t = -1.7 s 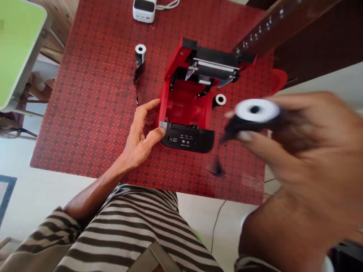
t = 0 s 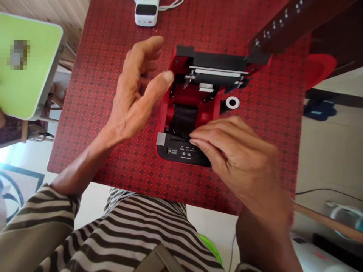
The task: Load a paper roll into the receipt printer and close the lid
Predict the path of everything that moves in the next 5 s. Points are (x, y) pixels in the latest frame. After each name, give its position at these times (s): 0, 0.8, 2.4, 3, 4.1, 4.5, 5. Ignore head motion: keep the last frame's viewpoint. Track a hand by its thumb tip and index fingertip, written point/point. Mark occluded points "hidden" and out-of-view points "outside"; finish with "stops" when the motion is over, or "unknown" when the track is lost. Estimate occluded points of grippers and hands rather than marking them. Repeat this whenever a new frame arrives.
red and black receipt printer: (194, 113) (195, 112) (194, 122) (194, 123) (194, 115) (196, 111) (195, 111)
left hand: (170, 96)/(176, 46) (166, 65)/(184, 64) (159, 128)/(161, 109) (163, 135)/(164, 116) (160, 138)/(159, 115) stops
right hand: (193, 137)/(181, 145) (198, 144)/(181, 142) (186, 159)/(196, 131) (218, 168)/(221, 139) (230, 144)/(224, 128) (171, 118)/(176, 118) (183, 122)/(181, 119)

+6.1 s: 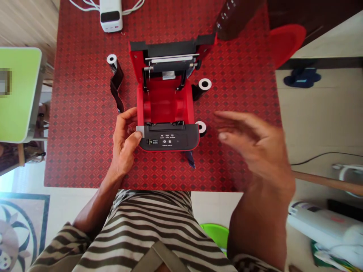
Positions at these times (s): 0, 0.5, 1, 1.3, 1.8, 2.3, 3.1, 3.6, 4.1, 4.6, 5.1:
red and black receipt printer: (167, 102) (167, 100) (169, 101) (168, 97) (170, 99) (170, 99) (167, 99) (165, 100) (164, 99) (169, 109) (171, 112)
black paper roll with white ends: (202, 87) (205, 84) (185, 99) (169, 110) (165, 113) (164, 111) (153, 114) (160, 112) (161, 115) (163, 128) hidden
left hand: (139, 133)/(138, 111) (139, 133)/(139, 111) (141, 132)/(140, 112) (142, 133)/(141, 112) (144, 133)/(143, 112) (143, 133)/(142, 112) (140, 134)/(141, 116) (135, 103)/(128, 80) (127, 49)/(138, 56) (152, 99)/(145, 72) (148, 124)/(137, 85)
right hand: (207, 132)/(212, 112) (196, 90)/(199, 83) unknown

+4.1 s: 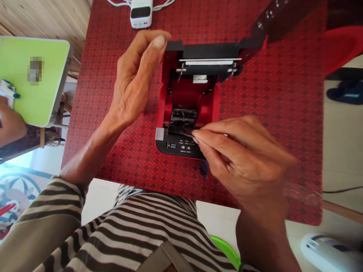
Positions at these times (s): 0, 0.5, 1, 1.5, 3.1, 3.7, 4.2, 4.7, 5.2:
red and black receipt printer: (190, 102) (192, 112) (192, 116) (192, 116) (193, 103) stops
black paper roll with white ends: (184, 118) (183, 131) hidden hidden (184, 116) (185, 113) (188, 110) (271, 97) (241, 108)
left hand: (165, 46)/(169, 53) (177, 101)/(174, 71) (168, 126)/(161, 84) (172, 128)/(162, 91) (162, 135)/(159, 108) (163, 133)/(161, 112) (164, 133)/(161, 113) (161, 132)/(160, 111) (159, 132)/(158, 110)
right hand: (199, 136)/(186, 139) (200, 141)/(187, 140) (199, 139)/(199, 119) (195, 146)/(203, 116) unknown

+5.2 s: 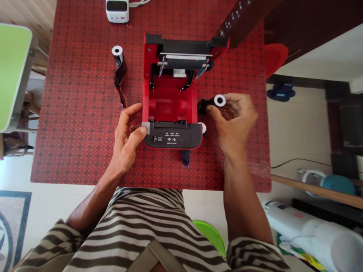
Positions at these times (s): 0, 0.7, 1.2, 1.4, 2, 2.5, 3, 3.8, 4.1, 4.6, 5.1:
black paper roll with white ends: (202, 129) (202, 129) (218, 127) (244, 121) (173, 107) (172, 111) (171, 108) (163, 109) (165, 111) stops
left hand: (144, 128)/(142, 107) (147, 127)/(143, 107) (147, 127)/(143, 107) (148, 127)/(144, 108) (150, 128)/(146, 110) (151, 128)/(147, 110) (150, 128)/(146, 110) (148, 127)/(145, 110) (149, 127)/(145, 108) (150, 122)/(144, 98) outside/(162, 50)
right hand: (206, 106)/(217, 100) (205, 141)/(211, 123) (203, 132)/(211, 123) (213, 128)/(229, 109) (174, 113)/(165, 111) (171, 110)/(166, 114) (169, 108)/(162, 109) (177, 115)/(166, 126) (184, 119)/(169, 128) (184, 129)/(165, 131) (184, 133)/(167, 130)

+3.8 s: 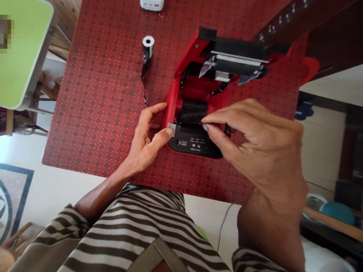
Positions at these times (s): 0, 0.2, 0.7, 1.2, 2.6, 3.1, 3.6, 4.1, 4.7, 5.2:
red and black receipt printer: (201, 98) (204, 99) (206, 97) (201, 99) (204, 114) (204, 114) (204, 114) (205, 111) (205, 102) (205, 100)
left hand: (173, 128)/(169, 108) (176, 128)/(169, 107) (179, 124)/(175, 97) outside/(205, 45) (193, 118)/(179, 81) (177, 130)/(172, 98) (175, 128)/(172, 98) (177, 132)/(173, 98) (173, 129)/(170, 102) (173, 129)/(170, 102)
right hand: (207, 120)/(194, 130) (214, 126)/(196, 132) (210, 136)/(192, 136) (210, 140)/(196, 135) (207, 141)/(221, 116) (211, 155)/(247, 131) (211, 156)/(239, 131) (210, 154)/(244, 130) (204, 114)/(190, 117) (185, 109)/(181, 106)

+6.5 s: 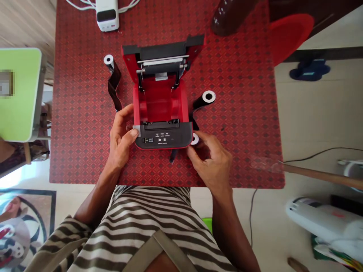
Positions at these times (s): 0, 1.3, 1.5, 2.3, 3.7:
black paper roll with white ends: (204, 100) (206, 102) (207, 102) (164, 110) (156, 110)
left hand: (134, 131)/(133, 107) (137, 135)/(134, 108) (140, 133)/(137, 109) (142, 134)/(139, 109) (126, 30)/(134, 44)

